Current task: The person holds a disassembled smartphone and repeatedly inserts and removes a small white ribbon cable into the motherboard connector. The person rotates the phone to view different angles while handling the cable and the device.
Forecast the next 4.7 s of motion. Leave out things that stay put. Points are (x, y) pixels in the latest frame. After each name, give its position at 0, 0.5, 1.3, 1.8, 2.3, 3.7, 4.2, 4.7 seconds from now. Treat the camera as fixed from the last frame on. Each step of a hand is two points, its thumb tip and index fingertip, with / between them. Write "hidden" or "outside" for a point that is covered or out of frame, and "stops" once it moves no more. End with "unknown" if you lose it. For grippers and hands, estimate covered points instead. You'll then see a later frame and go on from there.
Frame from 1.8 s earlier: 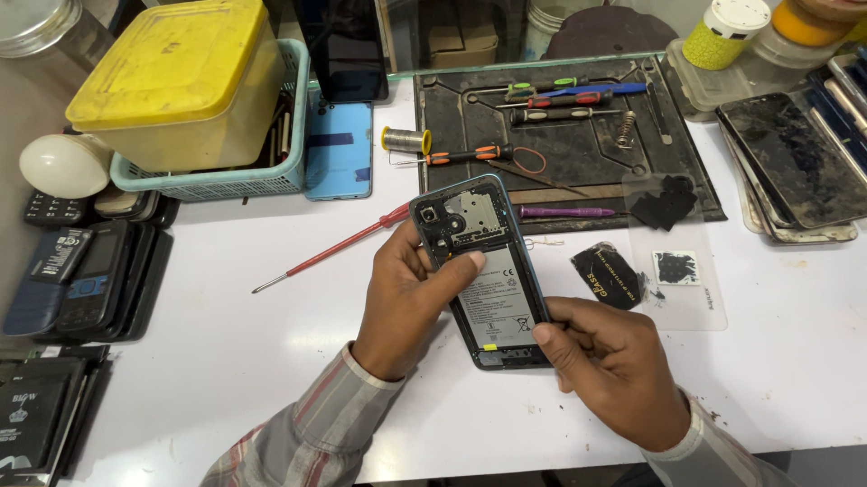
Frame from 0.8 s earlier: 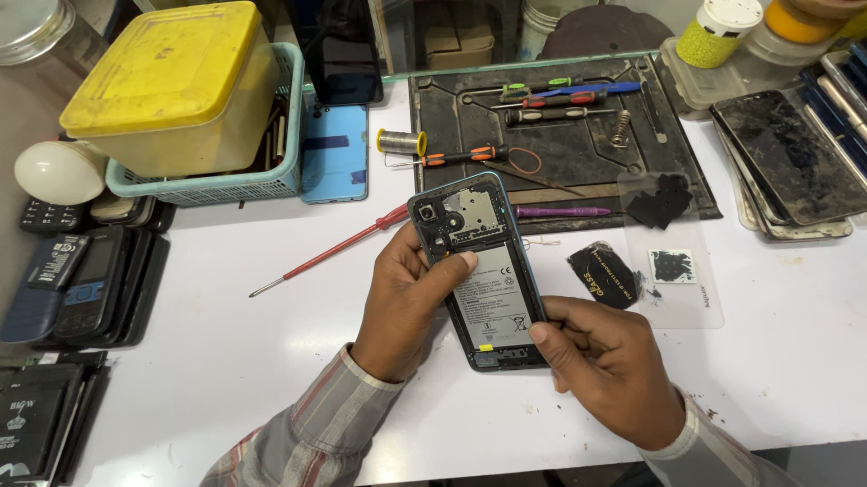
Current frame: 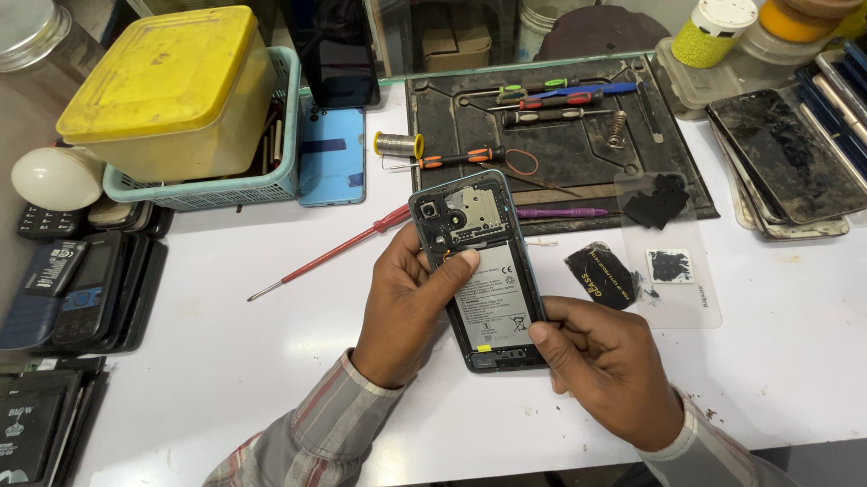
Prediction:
left hand: (470, 257)/(469, 226) (481, 262)/(469, 245) (472, 260)/(463, 254) (473, 260)/(467, 250) stops

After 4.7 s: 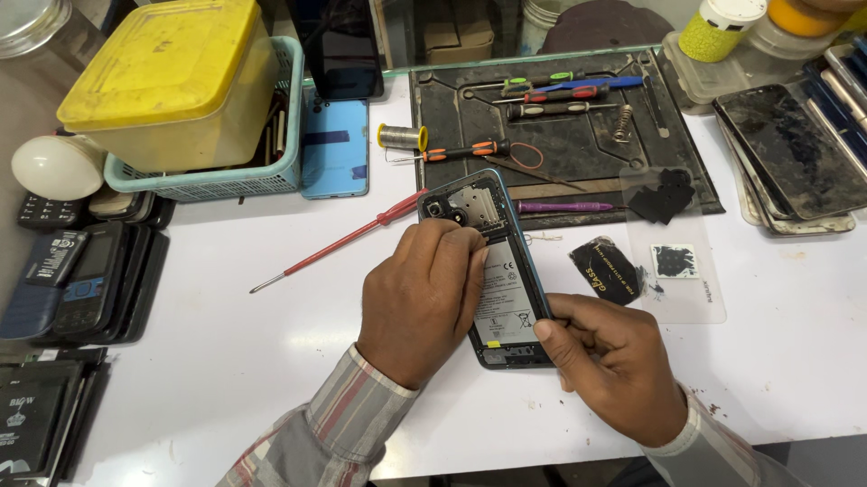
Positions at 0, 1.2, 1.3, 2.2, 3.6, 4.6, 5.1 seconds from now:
blue smartphone with back cover removed: (490, 269) (487, 270) (487, 270) (484, 269) (512, 239) (522, 253) (527, 248)
left hand: (488, 252)/(473, 246) (477, 245)/(444, 237) (478, 243)/(441, 235) (475, 237)/(434, 209) (476, 270)/(488, 224) (483, 267)/(490, 240) (489, 263)/(494, 233)
right hand: (542, 329)/(528, 308) (538, 336)/(523, 308) (537, 336)/(523, 308) (538, 334)/(522, 310) (515, 295)/(521, 251) (527, 274)/(527, 265) (536, 266)/(525, 263)

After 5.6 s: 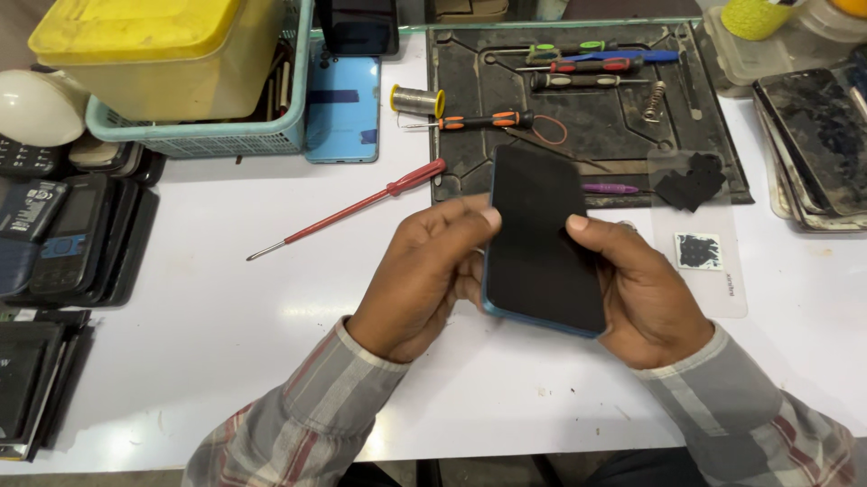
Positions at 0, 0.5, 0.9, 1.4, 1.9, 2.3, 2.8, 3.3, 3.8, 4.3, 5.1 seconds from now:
blue smartphone with back cover removed: (542, 239) (559, 238) (589, 204) (578, 206) (597, 209) (603, 213) (609, 193) (573, 220) (561, 234) (552, 220) (562, 248)
left hand: (487, 212)/(515, 204) (578, 329)/(552, 188) (543, 257)/(539, 158) (520, 234)/(523, 161) (520, 233)/(523, 168) (521, 240)/(524, 171) (515, 226)/(514, 163) (532, 228)/(540, 222) (547, 277)/(537, 232) (523, 241)/(526, 215) (532, 245)/(527, 221)
right hand: (585, 222)/(544, 227) (599, 223)/(560, 224) (632, 210)/(601, 219) (619, 211)/(591, 218) (625, 218)/(591, 233) (628, 224)/(594, 236) (621, 215)/(589, 222) (617, 232)/(567, 248) (595, 277)/(569, 273) (580, 279)/(567, 272) (591, 244)/(550, 243)

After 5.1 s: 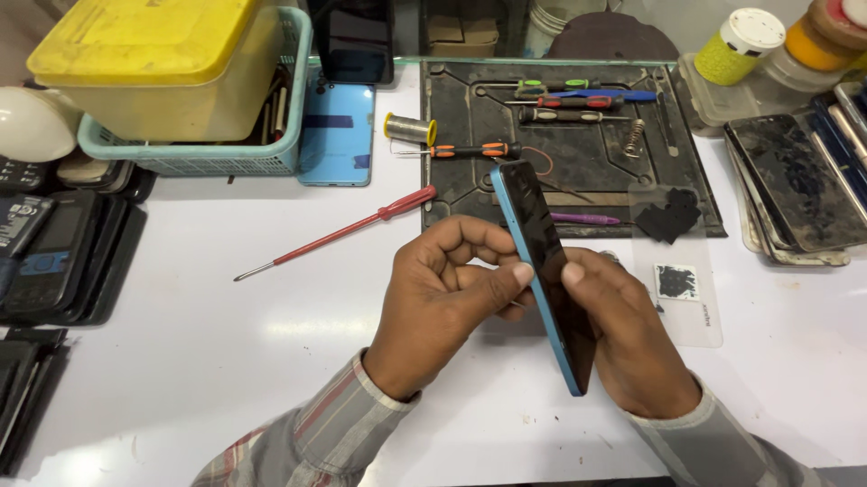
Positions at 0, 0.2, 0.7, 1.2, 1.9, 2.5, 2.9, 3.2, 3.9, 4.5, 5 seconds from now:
blue smartphone with back cover removed: (546, 276) (544, 278) (537, 281) (532, 280) (583, 267) (573, 272) (566, 270) (569, 270) (548, 271) (550, 284) (531, 285)
left hand: (517, 273)/(513, 250) (524, 272)/(513, 249) (477, 240)/(476, 176) (471, 237)/(473, 186) (464, 220)/(467, 181) (477, 222)/(478, 205) (472, 221)/(474, 202) (489, 234)/(493, 237) (478, 245)/(497, 220) (478, 269)/(500, 225) (468, 234)/(461, 191)
right hand: (574, 272)/(535, 270) (554, 311)/(525, 264) (531, 340)/(533, 247) (523, 344)/(530, 247) (667, 277)/(516, 284) (660, 279)/(509, 286) (646, 283)/(508, 274) (646, 273)/(512, 268) (616, 263)/(540, 257) (619, 283)/(546, 272) (596, 289)/(537, 303)

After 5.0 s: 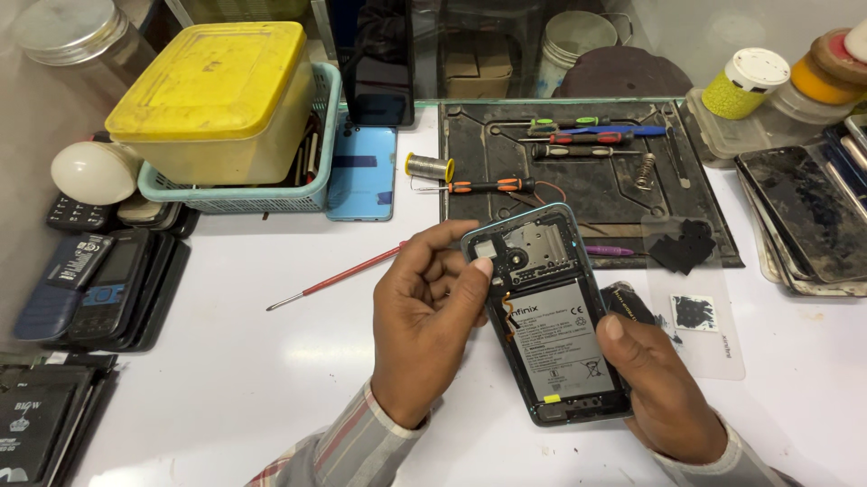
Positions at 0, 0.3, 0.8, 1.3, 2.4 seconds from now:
left hand: (485, 267)/(477, 226) (486, 271)/(468, 229) (478, 266)/(480, 230) (494, 291)/(493, 217) (496, 280)/(496, 217)
right hand: (613, 319)/(554, 332) (608, 319)/(555, 337) (616, 314)/(525, 317) (545, 364)/(542, 283) (561, 343)/(538, 302)

